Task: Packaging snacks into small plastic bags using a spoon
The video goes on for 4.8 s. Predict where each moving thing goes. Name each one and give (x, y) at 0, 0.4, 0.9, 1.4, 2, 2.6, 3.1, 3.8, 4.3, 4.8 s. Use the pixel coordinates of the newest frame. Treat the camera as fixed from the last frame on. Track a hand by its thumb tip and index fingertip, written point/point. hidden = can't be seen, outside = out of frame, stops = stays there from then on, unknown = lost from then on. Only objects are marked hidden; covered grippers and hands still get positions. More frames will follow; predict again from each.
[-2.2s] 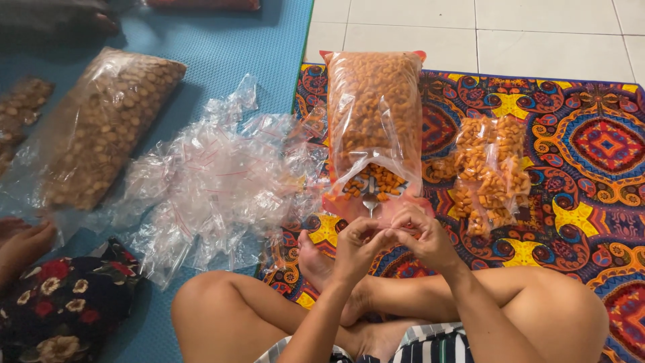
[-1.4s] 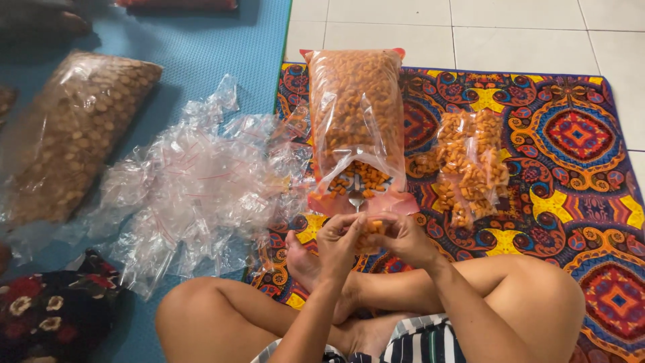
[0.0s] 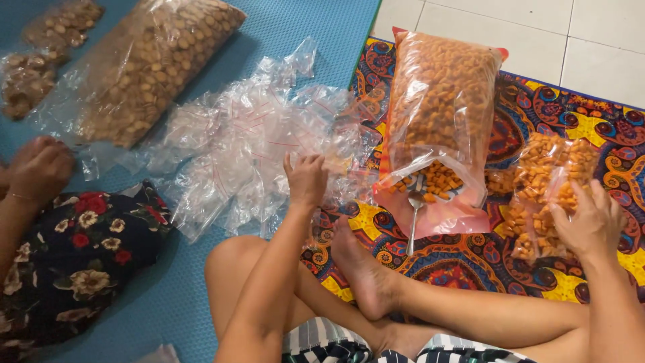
metal spoon: (414, 212) (414, 212) (414, 212) (414, 212) (414, 212) (414, 212) (432, 202) (412, 211) (420, 216) (407, 229)
small clear zip bag: (328, 166) (366, 190) (380, 230) (377, 240) (384, 252) (374, 227) (371, 223) (367, 217) (370, 219) (374, 222)
left hand: (326, 167)/(325, 158) (358, 198)/(345, 164) (386, 234)/(375, 192) (383, 266)/(392, 211) (398, 268)/(404, 244) (394, 246)/(386, 219) (391, 235)/(378, 215) (385, 230)/(371, 208) stops
right hand: (552, 205)/(575, 181) (451, 221)/(460, 190) (389, 242)/(392, 226) (387, 253)/(392, 253) (393, 273)/(390, 267) (424, 263)/(404, 233) (439, 218)/(438, 214) (428, 224)/(423, 219) (452, 234)/(445, 226) (446, 242)/(434, 233)

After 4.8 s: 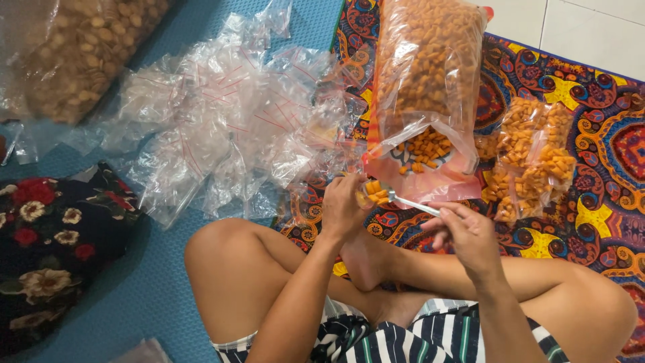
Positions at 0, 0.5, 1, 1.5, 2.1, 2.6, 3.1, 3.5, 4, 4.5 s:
metal spoon: (405, 202) (423, 182) (438, 166) (413, 174) (439, 179) (405, 196) (421, 198) (404, 203) (436, 182) (414, 183)
right hand: (443, 212)/(430, 204) (426, 234)/(422, 210) (441, 182)/(441, 182) (430, 196)/(422, 180) (450, 205)/(448, 189) (428, 213)/(422, 204) (454, 215)/(446, 205) (436, 218)/(425, 207) (457, 206)/(451, 192) (433, 196)/(427, 189)

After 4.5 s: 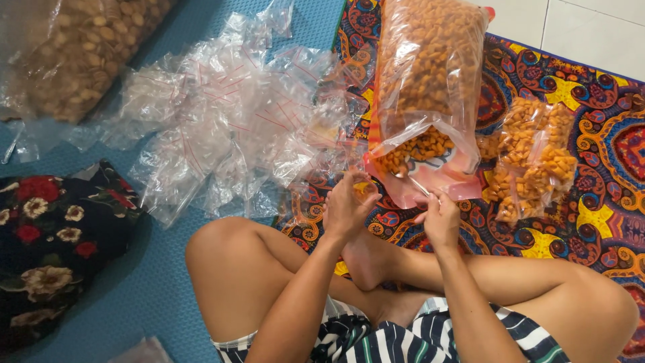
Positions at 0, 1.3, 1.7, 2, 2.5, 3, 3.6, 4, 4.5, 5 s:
metal spoon: (413, 183) (404, 203) (422, 181) (413, 184) (401, 187) (415, 186) (394, 202) (416, 181) stops
small clear zip bag: (364, 190) (370, 194) (366, 191) (365, 191) (365, 191) (366, 190) (369, 190) (367, 191) (380, 193) (439, 211)
left hand: (381, 198)/(366, 177) (376, 203)/(369, 177) (379, 200)/(368, 176) (380, 197)/(369, 176) (380, 196)/(368, 176) (378, 199)/(369, 177) (378, 200)/(366, 176) (380, 197)/(367, 175) (404, 199)/(382, 178) (453, 231)/(421, 173)
right hand: (433, 195)/(426, 189) (438, 214)/(426, 206) (449, 203)/(441, 191) (434, 203)/(429, 193) (425, 202)/(420, 195) (446, 202)/(438, 194) (419, 221)/(410, 206) (439, 216)/(433, 195) (393, 234)/(417, 199) (439, 226)/(443, 197)

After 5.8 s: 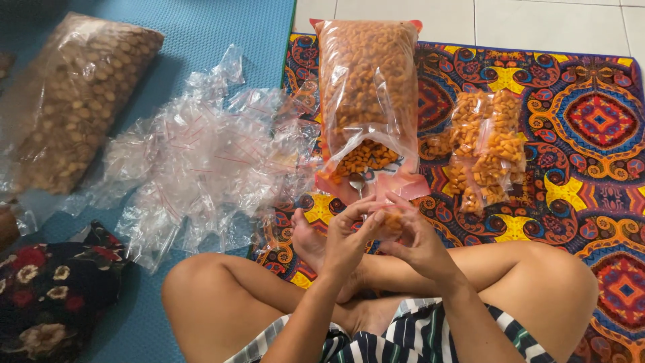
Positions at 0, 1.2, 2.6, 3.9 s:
small clear zip bag: (389, 222) (388, 239) (378, 240) (342, 279)
left hand: (382, 214)/(383, 206) (388, 233)/(392, 230) (395, 242)/(389, 235) (396, 255)/(397, 253)
right hand: (379, 249)/(389, 194) (398, 240)/(398, 234) (399, 240)/(404, 240) (406, 255)/(413, 257)

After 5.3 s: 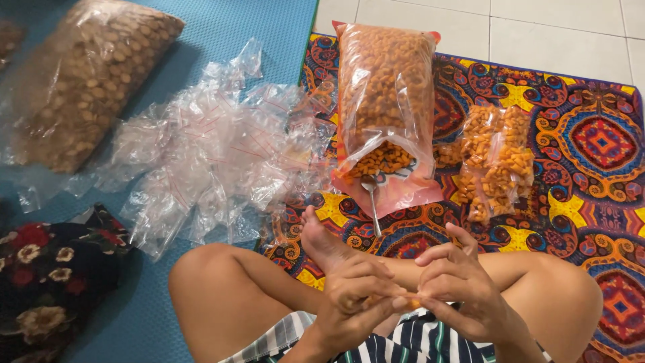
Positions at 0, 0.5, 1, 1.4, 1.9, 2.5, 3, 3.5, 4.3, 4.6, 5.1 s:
metal spoon: (373, 203) (373, 203) (373, 203) (373, 203) (373, 203) (373, 203) (373, 203) (377, 194) (385, 203) (387, 214) (362, 211)
small clear zip bag: (401, 300) (419, 259) (529, 162) (518, 164) stops
small clear zip bag: hidden hidden (287, 175) (289, 174) (349, 210) (347, 232) (342, 216) (344, 215) (339, 211) (338, 210) (344, 210)
left hand: (405, 301)/(406, 296) (385, 253)/(396, 255) (287, 191)/(273, 173) (276, 175)/(273, 171) (353, 219)/(346, 195) (354, 244)/(360, 206) (355, 222)/(348, 204) (347, 221)/(346, 201) (346, 214)/(343, 192) stops
right hand: (423, 301)/(423, 303) (454, 266)/(444, 269) (529, 171)/(532, 164) (517, 176)/(520, 159) (373, 222)/(367, 211) (354, 247)/(355, 243) (372, 234)/(388, 223) (386, 212)/(385, 205) (414, 217)/(406, 209) (428, 226)/(413, 220) (396, 218)/(383, 218)

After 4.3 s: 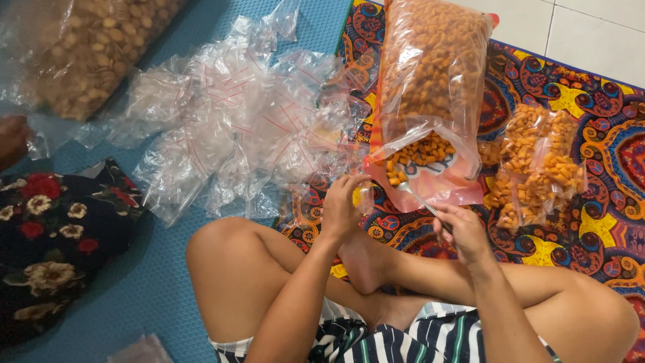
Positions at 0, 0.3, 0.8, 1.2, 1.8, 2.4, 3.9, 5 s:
metal spoon: (416, 197) (420, 210) (399, 205) (375, 208) (436, 177) (399, 186) (411, 194) (415, 190)
left hand: (369, 201)/(370, 178) (369, 198)/(371, 178) (371, 201)/(374, 179) (383, 201)/(368, 179) stops
right hand: (440, 214)/(430, 204) (456, 226)/(440, 217) (427, 215)/(411, 213) (395, 235)/(379, 218) (458, 204)/(451, 191) (415, 197)/(411, 189) (440, 229)/(431, 203) (434, 207)/(428, 196)

